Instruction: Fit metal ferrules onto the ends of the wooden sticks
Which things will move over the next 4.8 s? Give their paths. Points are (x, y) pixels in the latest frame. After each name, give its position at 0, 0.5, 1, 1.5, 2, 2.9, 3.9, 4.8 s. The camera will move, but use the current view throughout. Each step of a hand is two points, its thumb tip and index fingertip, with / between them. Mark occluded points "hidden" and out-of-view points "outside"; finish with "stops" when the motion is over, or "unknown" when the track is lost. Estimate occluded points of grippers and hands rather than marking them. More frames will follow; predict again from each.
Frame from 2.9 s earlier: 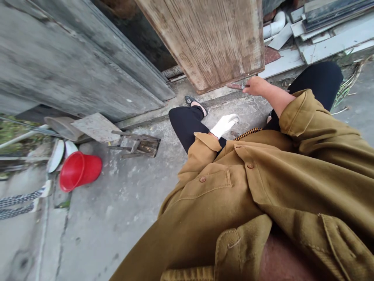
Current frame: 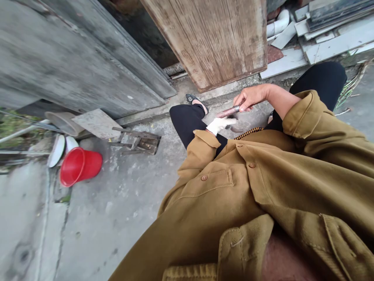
straight wooden stick with metal wrap: (240, 108) (235, 93) (242, 86) (240, 78) (234, 93) (237, 87) (242, 85) (229, 90)
curved wooden stick with metal wrap: (232, 126) (244, 118) (241, 112) (238, 115) (229, 105) hidden (237, 120) (237, 116)
left hand: (238, 120)/(237, 117) (233, 121)/(233, 119) (230, 119)/(232, 105) (225, 104)/(224, 110) (233, 103)/(236, 109) unknown
right hand: (237, 117)/(241, 116) (227, 96)/(232, 100) (234, 79)/(235, 85) (230, 76)/(234, 86) (221, 90)/(229, 95) (228, 97)/(237, 99) (242, 90)/(243, 89) (224, 98)/(223, 98)

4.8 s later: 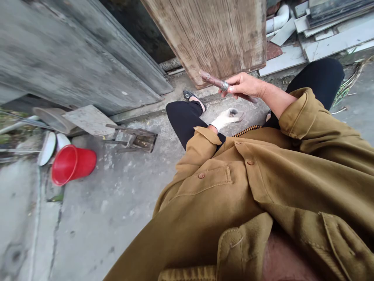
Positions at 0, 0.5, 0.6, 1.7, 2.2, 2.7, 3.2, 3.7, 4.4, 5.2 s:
straight wooden stick with metal wrap: (228, 87) (246, 53) (250, 50) (239, 61) (249, 48) (227, 85) (249, 109) (242, 79) (241, 89) (252, 103)
curved wooden stick with metal wrap: (235, 114) (239, 109) (240, 108) (247, 113) (228, 111) (229, 100) (225, 110) (232, 121) hidden hidden
right hand: (223, 95)/(221, 95) (239, 53)/(239, 57) (246, 51)/(244, 53) (237, 60)/(237, 62) (241, 48)/(244, 55) (221, 91)/(224, 90) (247, 113)/(252, 112) (241, 84)/(243, 86) (238, 95)/(243, 97) (248, 109)/(252, 108)

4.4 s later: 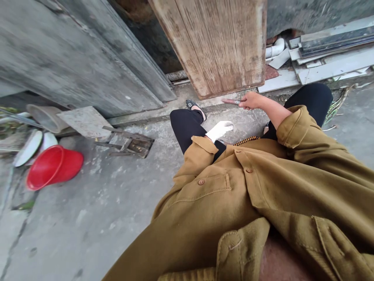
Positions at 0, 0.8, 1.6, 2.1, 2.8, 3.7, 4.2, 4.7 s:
straight wooden stick with metal wrap: (241, 103) (251, 116) (251, 113) (239, 102) (232, 109) (230, 97) (245, 71) (264, 73)
curved wooden stick with metal wrap: hidden hidden (231, 128) (234, 126) (233, 125) (234, 126) (238, 125) (237, 123)
right hand: (238, 108)/(243, 110) (247, 121)/(251, 121) (248, 117)/(251, 117) (237, 104)/(239, 107) (229, 113)/(233, 114) (222, 102)/(231, 105) (240, 71)/(243, 77) (266, 67)/(261, 70)

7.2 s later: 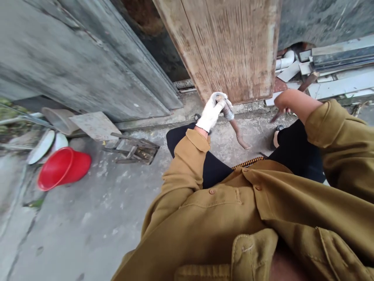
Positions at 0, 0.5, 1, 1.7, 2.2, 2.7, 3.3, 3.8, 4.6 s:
straight wooden stick with metal wrap: (292, 98) (274, 87) (251, 73) (228, 99) (229, 94) (233, 88) (233, 91) (231, 90) (232, 88)
curved wooden stick with metal wrap: (232, 120) (223, 113) (226, 113) (223, 117) (224, 111) (219, 112) stops
left hand: (228, 97)/(225, 95) (219, 89)/(219, 94) (213, 83)/(218, 89) (209, 83)/(215, 91) (219, 93)/(221, 89) (224, 96)/(223, 92) (219, 94)/(221, 92) unknown

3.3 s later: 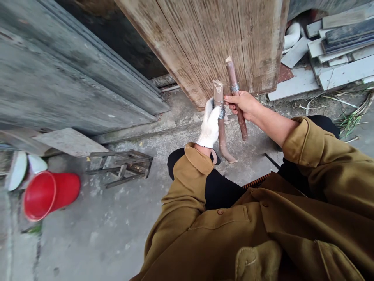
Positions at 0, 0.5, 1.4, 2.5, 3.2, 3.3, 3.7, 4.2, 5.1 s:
straight wooden stick with metal wrap: (237, 97) (234, 97) (234, 93) (242, 81) (258, 79) (249, 92) (242, 104) (247, 99) (260, 131)
curved wooden stick with metal wrap: (221, 123) (221, 122) (220, 122) (229, 105) (226, 133) (229, 133) (234, 122) (240, 127) (240, 135)
right hand: (217, 98)/(228, 97) (212, 101)/(224, 101) (216, 101)/(226, 99) (226, 90)/(236, 89) (237, 86)/(248, 87) (231, 99)/(240, 97) (228, 112)/(232, 109) (236, 101)/(238, 104) (261, 139)/(264, 136)

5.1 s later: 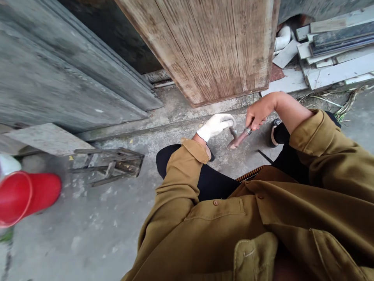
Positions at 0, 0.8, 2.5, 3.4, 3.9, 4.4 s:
straight wooden stick with metal wrap: (252, 126) (237, 101) (230, 76) (228, 103) (220, 108) (224, 93)
curved wooden stick with metal wrap: (233, 130) (231, 124) (224, 110) (217, 123) hidden hidden
left hand: (239, 124)/(235, 126) (233, 112)/(232, 118) (233, 106)/(223, 99) (193, 93)/(209, 99) unknown
right hand: (254, 133)/(256, 130) (233, 108)/(233, 107) (222, 74)/(226, 79) (217, 94)/(223, 99) (217, 113)/(214, 110) (216, 90)/(223, 94)

